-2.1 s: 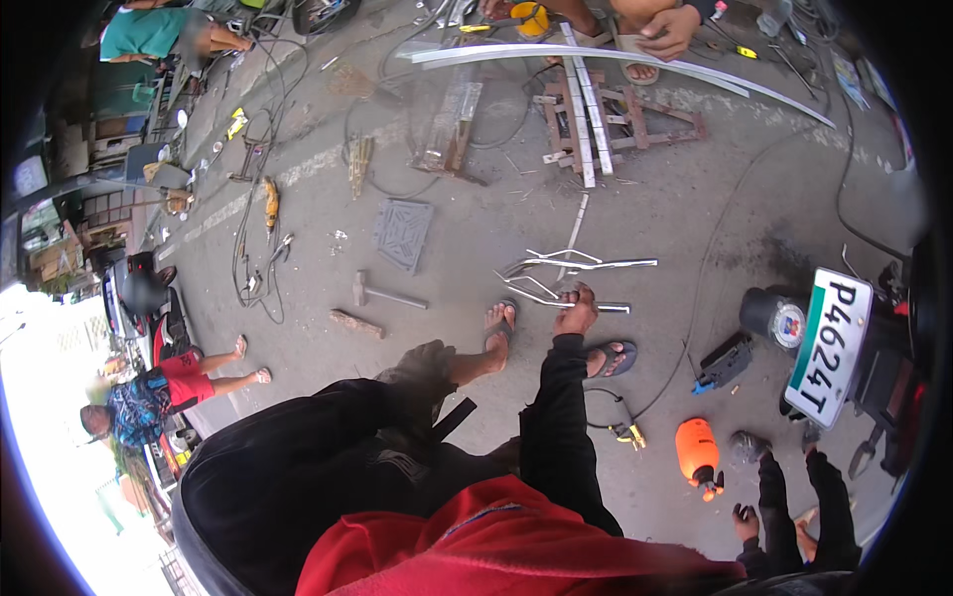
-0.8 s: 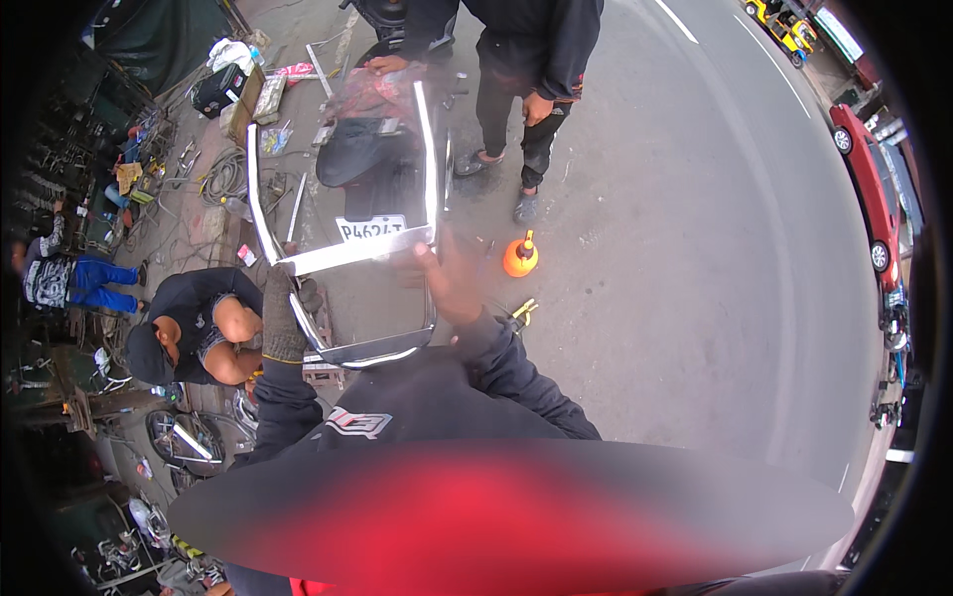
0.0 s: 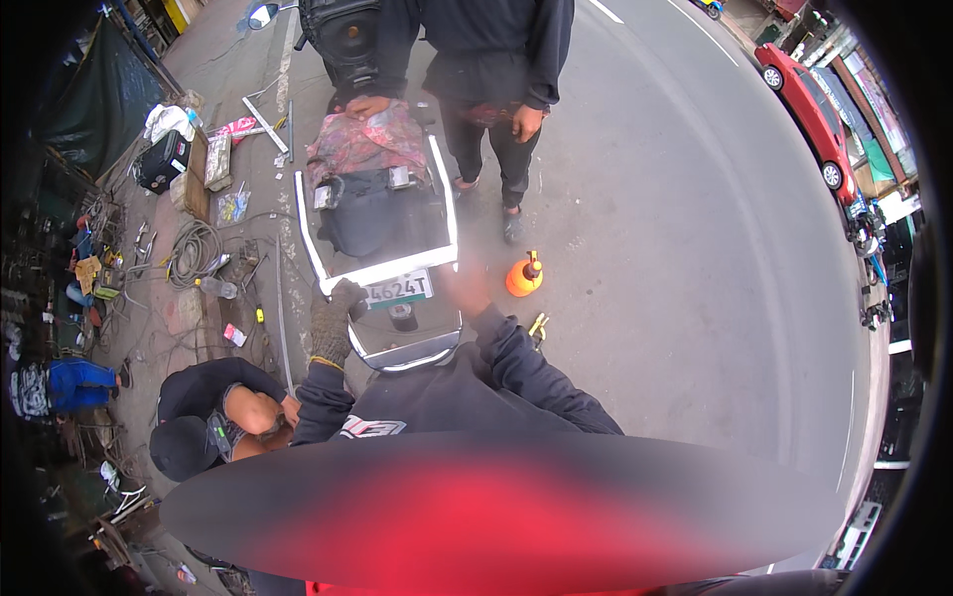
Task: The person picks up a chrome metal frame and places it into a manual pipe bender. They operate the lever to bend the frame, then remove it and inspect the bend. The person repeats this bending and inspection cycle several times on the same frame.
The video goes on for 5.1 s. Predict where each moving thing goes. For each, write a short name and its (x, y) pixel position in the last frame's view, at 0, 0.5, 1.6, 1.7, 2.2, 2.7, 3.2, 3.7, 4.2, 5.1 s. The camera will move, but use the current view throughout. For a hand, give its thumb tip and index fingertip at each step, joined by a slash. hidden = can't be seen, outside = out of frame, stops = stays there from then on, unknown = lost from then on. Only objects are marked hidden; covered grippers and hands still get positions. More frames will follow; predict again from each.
chrome metal rack frame: (387, 268) (370, 256) (383, 246) (381, 246) (381, 254) (377, 247) (371, 245) (361, 250) (369, 246) (386, 248)
left hand: (346, 285)/(336, 277) (332, 263)/(326, 254) (346, 253)/(341, 250) (337, 251)/(337, 247) (325, 240)/(336, 242) (319, 241)/(328, 241) (315, 237)/(324, 241) (303, 242)/(316, 249) (311, 236)/(322, 242) (331, 244)/(338, 242)
right hand: (438, 269)/(445, 249) (412, 252)/(420, 238) (419, 240)/(426, 236) (422, 231)/(422, 237) (432, 221)/(423, 229) (424, 212)/(422, 219) (421, 212)/(420, 219) (411, 214)/(407, 224) (417, 212)/(412, 219) (433, 209)/(428, 217)

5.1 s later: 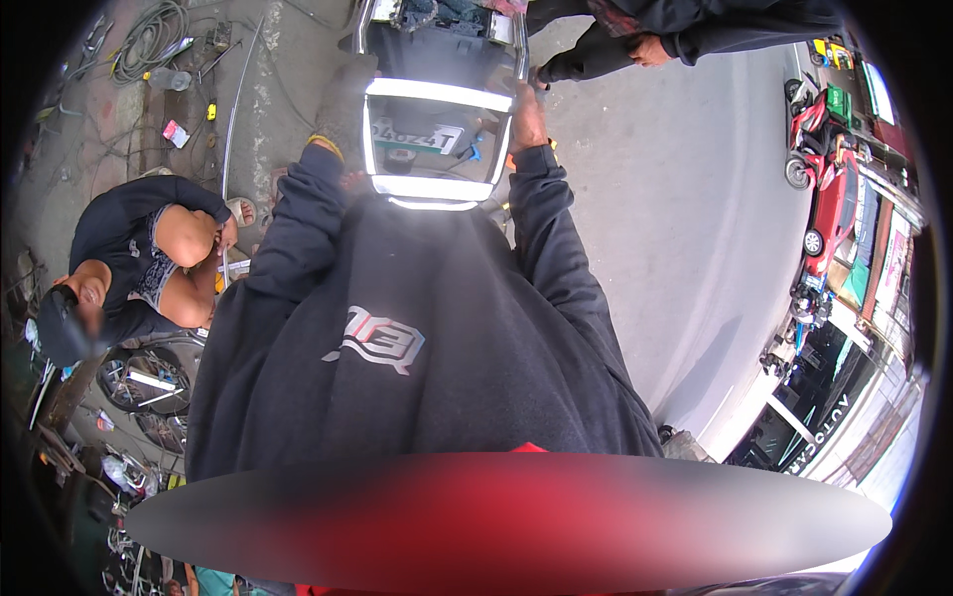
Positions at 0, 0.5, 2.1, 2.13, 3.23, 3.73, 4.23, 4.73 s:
chrome metal rack frame: (439, 94) (432, 90) (431, 87) (431, 87) (431, 86) (429, 82) (424, 124) (416, 166)
left hand: (369, 64)/(373, 61) (361, 55)/(364, 58) (360, 53)/(365, 57) (360, 53)/(365, 57) (365, 50)/(368, 54) (357, 45)/(365, 52) (357, 91)/(362, 89) (353, 133)/(356, 132)
right hand: (522, 81)/(502, 80) (511, 77)/(496, 79) (509, 74)/(495, 73) (509, 74)/(494, 73) (509, 75)/(494, 73) (509, 69)/(500, 65) (506, 116)/(497, 108) (498, 162)/(490, 150)

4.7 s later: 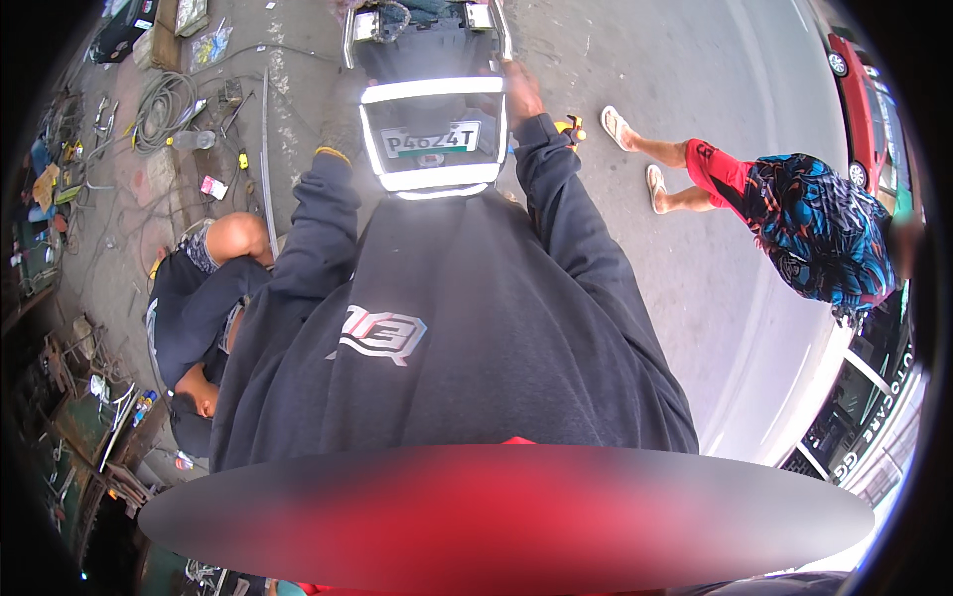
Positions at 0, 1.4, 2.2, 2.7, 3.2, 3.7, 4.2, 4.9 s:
chrome metal rack frame: (432, 89) (449, 189) (454, 184) (455, 188) (459, 218) (458, 212) (467, 208) (490, 218)
left hand: (364, 75)/(368, 79) (383, 166)/(387, 164) (393, 165)/(400, 166) (393, 171)/(397, 168) (400, 201)/(404, 198) (395, 193)/(404, 195) (407, 197)/(407, 179) (410, 192)/(414, 189)
right hand: (504, 61)/(495, 60) (523, 169)/(514, 158) (523, 163)/(514, 154) (523, 169)/(515, 161) (524, 204)/(516, 194) (525, 195)/(517, 186) (535, 193)/(523, 184) (556, 191)/(538, 179)

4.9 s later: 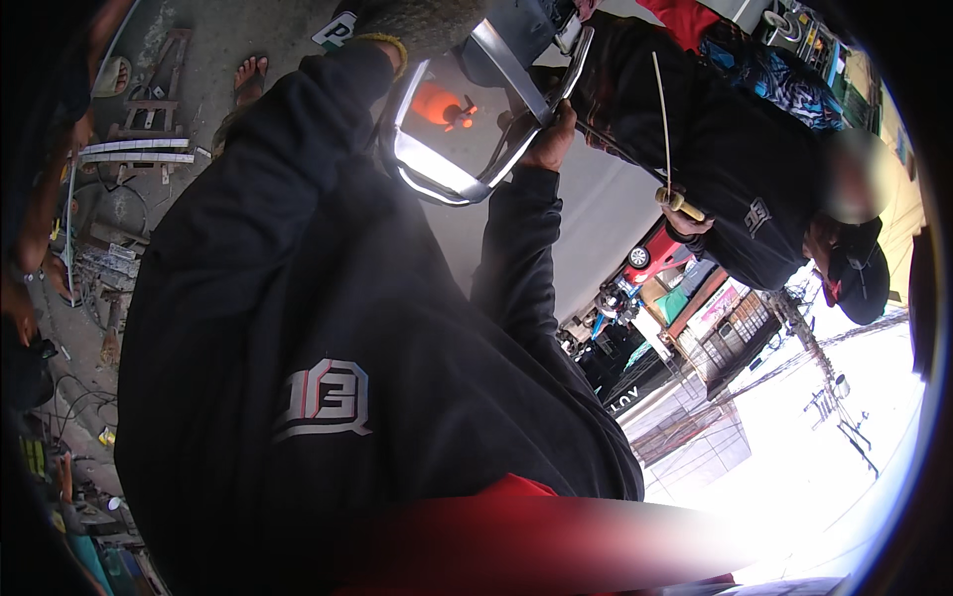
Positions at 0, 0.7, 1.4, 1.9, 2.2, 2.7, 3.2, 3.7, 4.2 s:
chrome metal rack frame: (499, 77) (497, 76) (485, 58) (453, 37) (455, 35) (457, 36) (461, 38) (436, 94) (383, 282)
left hand: outside outside outside outside outside outside outside (383, 10)/outside (297, 182)/(344, 138)
right hand: (570, 102)/(550, 79) (568, 102)/(552, 79) (554, 93)/(535, 74) (540, 77)/(523, 64) (540, 72)/(522, 58) (542, 73)/(525, 57) (544, 78)/(526, 62) (549, 132)/(541, 103) (475, 441)/(486, 337)

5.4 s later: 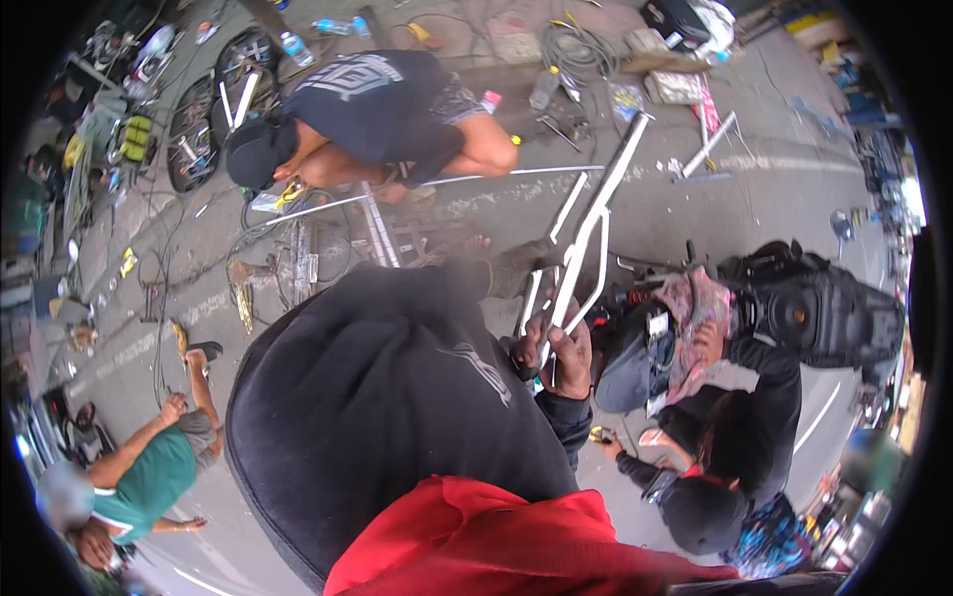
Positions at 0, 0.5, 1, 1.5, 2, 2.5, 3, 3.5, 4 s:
chrome metal rack frame: (578, 253) (659, 174) (713, 132) (683, 81) outside outside outside outside outside
left hand: (555, 257)/(553, 268) (582, 181)/(575, 200) (638, 166)/(642, 167) (677, 92)/(672, 85) (604, 2)/outside outside outside outside outside
right hand: (558, 330)/(548, 293) (656, 200)/(640, 187) (703, 150)/(689, 144) (679, 94)/(667, 92) (620, 3)/(618, 5) outside outside outside outside

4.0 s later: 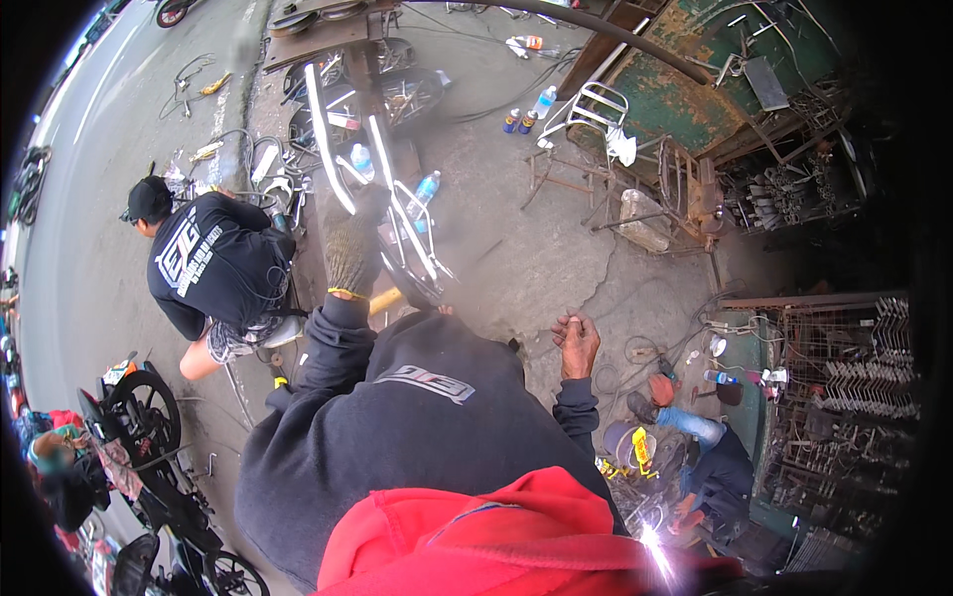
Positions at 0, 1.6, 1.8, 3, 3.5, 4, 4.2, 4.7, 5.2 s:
chrome metal rack frame: (380, 194) (385, 100) (397, 27) outside outside (299, 14) (307, 18) (315, 27) (318, 20)
rusty pipe bender lever: (614, 33) (614, 33) (614, 33) (496, 26) (507, 42) (536, 64) (548, 68) stops
left hand: (377, 195)/(378, 188) outside outside unknown
right hand: (570, 317)/(565, 311) (460, 129)/(435, 115) (457, 77)/(434, 60) (474, 23)/(470, 5) (489, 28)/(487, 13) (513, 35)/(510, 21) stops

